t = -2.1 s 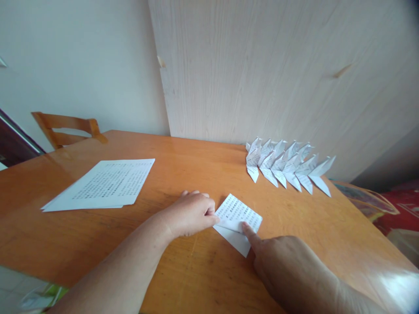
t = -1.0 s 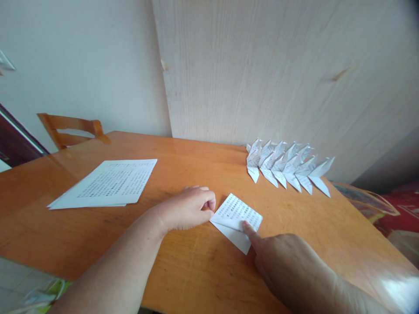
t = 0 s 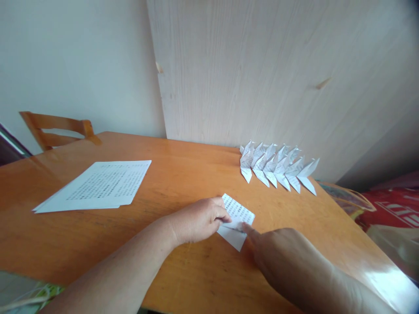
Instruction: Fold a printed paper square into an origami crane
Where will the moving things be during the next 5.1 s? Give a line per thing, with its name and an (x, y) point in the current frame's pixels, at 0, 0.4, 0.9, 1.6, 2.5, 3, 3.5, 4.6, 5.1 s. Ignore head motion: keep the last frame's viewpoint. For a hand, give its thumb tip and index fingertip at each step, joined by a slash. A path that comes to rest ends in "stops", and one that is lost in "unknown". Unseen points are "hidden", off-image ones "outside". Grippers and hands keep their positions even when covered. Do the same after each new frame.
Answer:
left hand: (222, 223)/(234, 228) (221, 223)/(232, 226) (219, 222)/(232, 225) (219, 222)/(231, 226) (223, 224)/(228, 220) (241, 237)/(236, 232) (231, 232)/(230, 226) (208, 226)/(211, 217) (204, 224)/(211, 218)
right hand: (263, 248)/(245, 226) (249, 248)/(225, 224) (257, 251)/(248, 240) (260, 238)/(264, 251) (250, 232)/(255, 234) (250, 234)/(252, 233) stops

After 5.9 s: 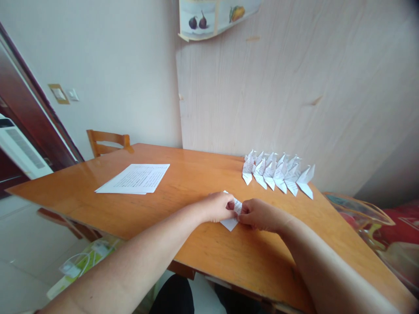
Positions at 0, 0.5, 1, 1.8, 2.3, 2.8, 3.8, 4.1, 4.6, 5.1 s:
folded printed paper square: (232, 212) (231, 212) (234, 208) (227, 202) (227, 200) (220, 209) (218, 208) stops
left hand: (235, 217)/(232, 213) (230, 202)/(226, 205) (235, 225)/(233, 215) (217, 209)/(219, 210) (226, 218)/(225, 207) (201, 212)/(216, 212) (207, 210)/(210, 211) (217, 216)/(211, 213) (216, 212)/(208, 216) (215, 213)/(207, 216)
right hand: (241, 221)/(246, 222) (243, 222)/(247, 222) (244, 199)/(241, 189) (244, 202)/(233, 197) (249, 201)/(236, 191) (239, 213)/(228, 211) (230, 216)/(226, 217) (225, 215)/(223, 219) (232, 216)/(228, 211) (235, 213)/(231, 213)

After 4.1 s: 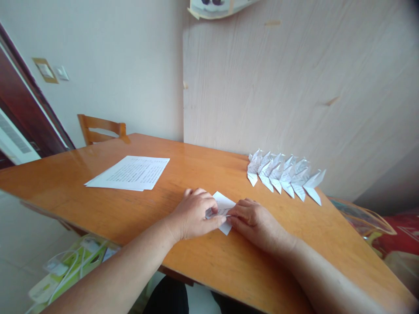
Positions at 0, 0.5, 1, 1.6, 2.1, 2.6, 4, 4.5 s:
left hand: (223, 221)/(215, 216) (222, 215)/(213, 219) (221, 216)/(212, 220) (220, 210)/(212, 217) (215, 217)/(211, 220) (210, 216)/(215, 217) (217, 207)/(209, 216) (216, 214)/(208, 217)
right hand: (231, 220)/(229, 223) (238, 220)/(234, 215) (241, 217)/(237, 217) (241, 218)/(239, 217) stops

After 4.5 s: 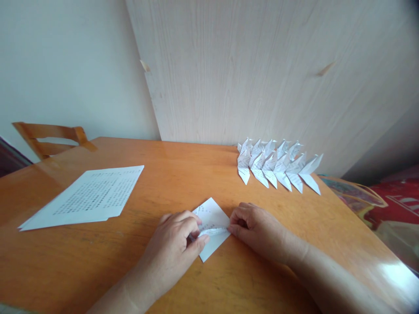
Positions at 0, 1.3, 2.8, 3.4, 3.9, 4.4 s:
left hand: (205, 236)/(195, 242) (200, 236)/(192, 240) (193, 239)/(219, 223) (195, 243)/(220, 229) (196, 242)/(219, 228) (198, 241)/(220, 229)
right hand: (235, 228)/(236, 231) (234, 228)/(236, 232) (236, 227)/(237, 231) (235, 226)/(237, 230) (240, 227)/(237, 226) (247, 227)/(235, 228)

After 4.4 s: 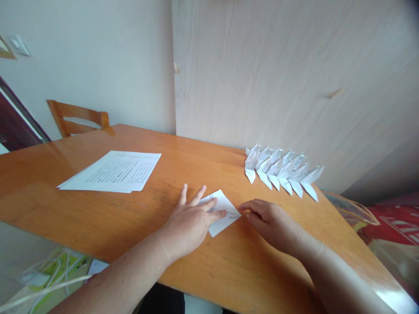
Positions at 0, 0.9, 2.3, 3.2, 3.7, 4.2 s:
left hand: (206, 222)/(226, 214) (204, 221)/(225, 215) (211, 209)/(214, 211) (206, 213)/(216, 215) (206, 208)/(215, 213) (205, 210)/(215, 214)
right hand: (251, 214)/(240, 215) (258, 236)/(241, 223) (232, 232)/(221, 221) (233, 207)/(231, 210) (228, 218)/(227, 215) (219, 219)/(227, 216)

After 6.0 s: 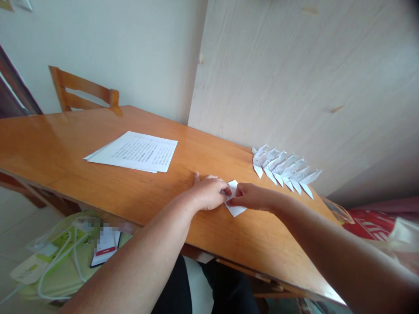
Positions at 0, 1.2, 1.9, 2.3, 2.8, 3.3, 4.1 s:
folded printed paper square: (234, 198) (236, 198) (235, 197) (235, 198) (236, 197) (236, 198) (236, 208)
left hand: (226, 196)/(231, 197) (227, 199)/(229, 197) (226, 199)/(229, 197) (226, 199)/(228, 196) (226, 198)/(228, 197) (227, 199)/(233, 187) (228, 199)/(226, 187)
right hand: (230, 205)/(237, 203) (245, 205)/(248, 203) (248, 205)/(253, 201) (253, 205)/(258, 203) (259, 202)/(259, 199) (258, 192)/(254, 191) (250, 200)/(242, 187)

